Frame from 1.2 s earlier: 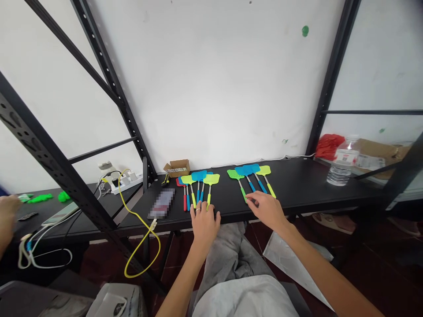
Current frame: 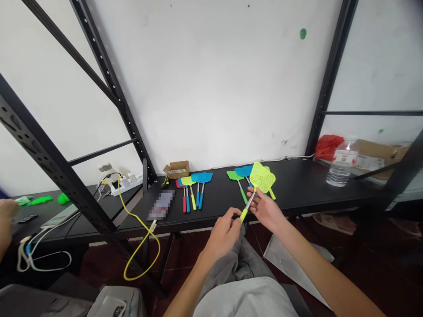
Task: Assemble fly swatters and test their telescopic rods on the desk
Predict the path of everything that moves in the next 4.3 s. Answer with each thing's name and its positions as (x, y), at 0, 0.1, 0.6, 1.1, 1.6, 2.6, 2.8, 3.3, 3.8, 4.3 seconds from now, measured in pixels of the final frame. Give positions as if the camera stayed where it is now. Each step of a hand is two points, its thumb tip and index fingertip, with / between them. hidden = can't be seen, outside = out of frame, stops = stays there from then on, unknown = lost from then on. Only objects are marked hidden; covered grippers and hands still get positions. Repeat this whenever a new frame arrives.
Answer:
yellow-green telescopic fly swatter: (254, 191) (251, 191) (237, 208) (236, 212) (239, 215) (256, 213) (251, 210) (245, 209) (257, 207) (271, 206)
left hand: (239, 220)/(244, 219) (242, 219)/(245, 222) (240, 214)/(241, 223) (238, 211)/(240, 224) (239, 210)/(243, 224) (248, 230)/(250, 242) (247, 224)/(248, 236) (245, 215)/(245, 233) (253, 220)/(250, 239) (261, 228)/(253, 246)
right hand: (256, 188)/(250, 188) (251, 191)/(245, 192) (237, 207)/(236, 211) (236, 206)/(237, 214) (241, 200)/(239, 207) (268, 181)/(266, 187) (260, 186)/(256, 191) (247, 195)/(244, 206) (266, 181)/(263, 189) (288, 173)/(285, 179)

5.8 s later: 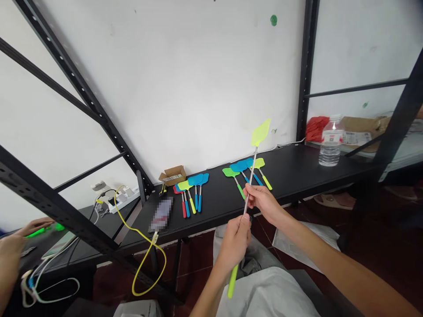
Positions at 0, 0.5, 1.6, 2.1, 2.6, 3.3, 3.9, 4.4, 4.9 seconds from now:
yellow-green telescopic fly swatter: (247, 198) (252, 201) (268, 208) (263, 208) (246, 195) (245, 192) (235, 189) (223, 203) (212, 204)
left hand: (249, 214)/(250, 233) (251, 214)/(255, 233) (265, 227)/(269, 246) (259, 233)/(262, 253) (232, 222)/(230, 233) (211, 223)/(215, 234) (225, 216)/(228, 215) (203, 202)/(210, 220) (202, 204)/(202, 218)
right hand: (247, 184)/(247, 197) (250, 180)/(251, 192) (267, 169)/(269, 178) (265, 170)/(265, 180) (246, 185)/(242, 197) (263, 171)/(259, 179) (253, 180)/(249, 185) (238, 198)/(231, 200) (240, 194)/(234, 197)

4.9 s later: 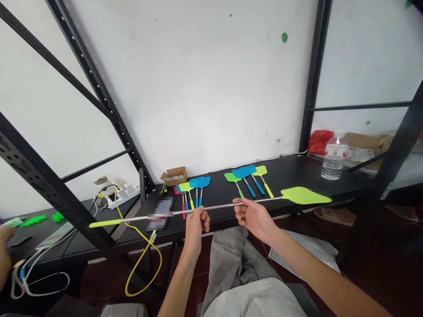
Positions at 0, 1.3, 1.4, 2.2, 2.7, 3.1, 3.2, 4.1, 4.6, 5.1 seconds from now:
yellow-green telescopic fly swatter: (215, 207) (212, 208) (211, 208) (213, 207) (225, 203) (236, 199) (234, 199) (245, 193) (245, 195) (240, 202)
left hand: (204, 206)/(203, 221) (197, 208)/(200, 214) (196, 209)/(199, 214) (192, 208)/(196, 213) (205, 206)/(210, 213) (201, 206)/(205, 213) (200, 205)/(204, 212) (187, 206)/(188, 212) (172, 208)/(178, 213) (167, 212)/(176, 222)
right hand: (243, 199)/(237, 201) (257, 192)/(252, 194) (257, 192)/(252, 193) (259, 190)/(254, 193) (257, 189)/(253, 192) (259, 188)/(257, 193) (260, 187)/(258, 192) (286, 176)/(282, 180) (303, 173)/(297, 179) (313, 176)/(300, 183)

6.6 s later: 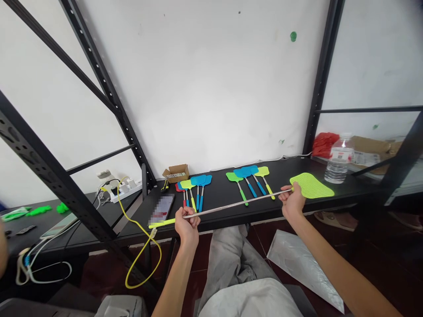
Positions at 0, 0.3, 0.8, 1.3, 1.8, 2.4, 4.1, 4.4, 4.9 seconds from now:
yellow-green telescopic fly swatter: (243, 202) (243, 204) (244, 201) (260, 194) (263, 194) (261, 198) (224, 198) stops
left hand: (185, 207)/(191, 215) (196, 206)/(204, 215) (203, 204)/(211, 210) (190, 204)/(194, 208) (197, 205)/(199, 215) (209, 208)/(214, 220) (231, 217)/(230, 210) (228, 218)/(224, 211) (229, 221)/(232, 219)
right hand: (294, 181)/(289, 190) (283, 185)/(277, 195) (279, 182)/(272, 187) (301, 178)/(286, 181) (301, 178)/(286, 184) (286, 183)/(272, 191) (232, 221)/(225, 216) (232, 225)/(227, 221) (234, 231)/(226, 220)

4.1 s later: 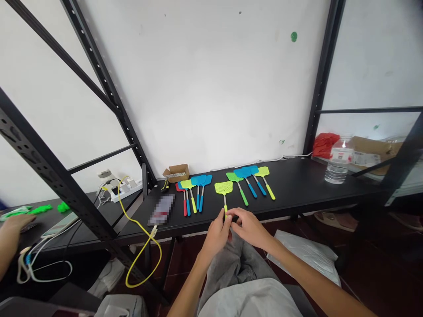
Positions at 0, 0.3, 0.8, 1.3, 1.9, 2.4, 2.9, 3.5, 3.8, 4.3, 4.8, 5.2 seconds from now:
yellow-green telescopic fly swatter: (225, 198) (223, 199) (223, 201) (223, 200) (230, 193) (229, 184) stops
blue telescopic fly swatter: (203, 189) (203, 189) (203, 189) (203, 189) (203, 189) (203, 189) (203, 189) (203, 189) (203, 189) (214, 193) (212, 191) (227, 186)
left hand: (232, 217)/(230, 210) (228, 218)/(225, 211) (230, 221)/(233, 219) (230, 208)/(230, 215) (235, 195)/(230, 191) (234, 203)/(230, 192) (234, 203)/(230, 192) (229, 207)/(230, 194) (221, 200)/(218, 194) (215, 201)/(216, 200) (214, 202)/(213, 198) (224, 199)/(223, 191)
right hand: (233, 221)/(225, 216) (232, 225)/(227, 221) (234, 231)/(226, 220) (229, 220)/(222, 215) (235, 211)/(230, 203) (232, 197)/(231, 192) (233, 200)/(231, 195) (225, 210)/(221, 201) (225, 210)/(222, 200) (225, 210)/(220, 202) (225, 210)/(221, 203) (227, 203)/(224, 196)

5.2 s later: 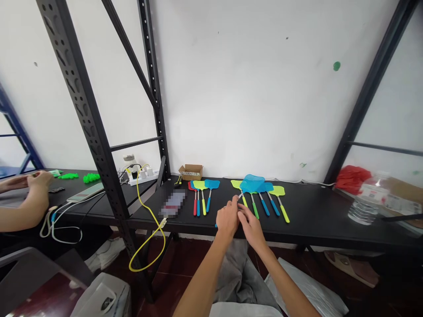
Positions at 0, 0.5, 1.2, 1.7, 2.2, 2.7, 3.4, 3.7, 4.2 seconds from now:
blue telescopic fly swatter: (241, 195) (250, 198) (249, 197) (255, 195) (271, 201) (274, 200) (282, 211) (278, 208) (277, 207)
left hand: (237, 208)/(237, 199) (244, 204)/(241, 203) (247, 201)/(243, 202) (247, 201)/(242, 203) (249, 206)/(245, 207) (249, 207)/(249, 206) (251, 210)/(249, 213) (251, 210)/(251, 211) (251, 209)/(251, 209)
right hand: (241, 212)/(238, 204) (248, 194)/(246, 197) (249, 195)/(247, 195) (259, 188)/(258, 192) (287, 196)/(285, 199) (270, 208)/(263, 208) (269, 208)/(262, 209) (273, 207)/(264, 208) (278, 205)/(272, 205)

